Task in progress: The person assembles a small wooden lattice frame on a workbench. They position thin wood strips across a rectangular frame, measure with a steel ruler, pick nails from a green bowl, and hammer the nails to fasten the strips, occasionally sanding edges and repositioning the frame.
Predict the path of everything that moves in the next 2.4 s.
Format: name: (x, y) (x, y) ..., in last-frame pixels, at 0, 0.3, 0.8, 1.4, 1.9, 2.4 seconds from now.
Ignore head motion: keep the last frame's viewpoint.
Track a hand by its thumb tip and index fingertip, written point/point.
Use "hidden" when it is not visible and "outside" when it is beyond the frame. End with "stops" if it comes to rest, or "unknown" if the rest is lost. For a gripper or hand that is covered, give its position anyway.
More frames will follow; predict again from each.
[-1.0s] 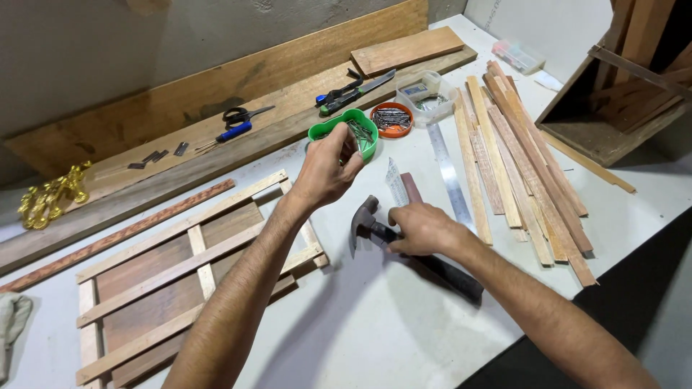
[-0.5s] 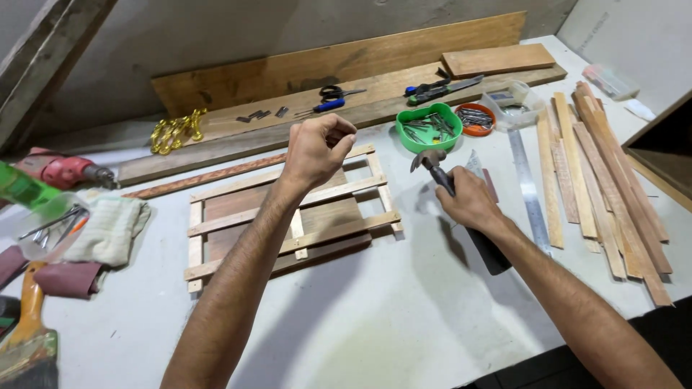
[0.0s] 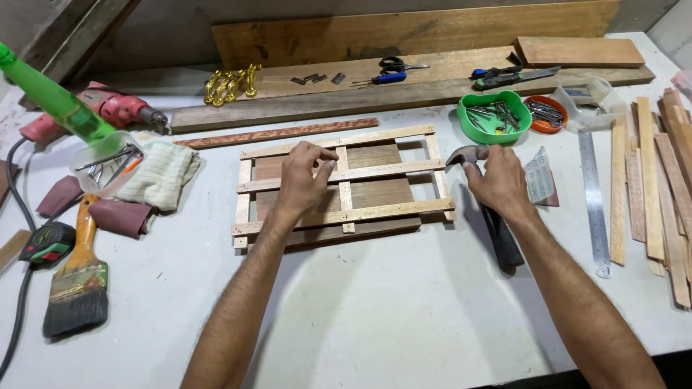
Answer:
claw hammer with black handle: (489, 203) (478, 188) stops
left hand: (334, 162)/(334, 161) (319, 182)/(316, 178) (317, 178)/(314, 177) (315, 178)/(314, 179) (317, 179)/(315, 178) (433, 147)/(434, 145)
right hand: (466, 168)/(483, 162) (374, 173)/(381, 134) (363, 178)/(365, 140) (362, 179)/(365, 142) (365, 177)/(369, 137) (488, 155)/(496, 142)

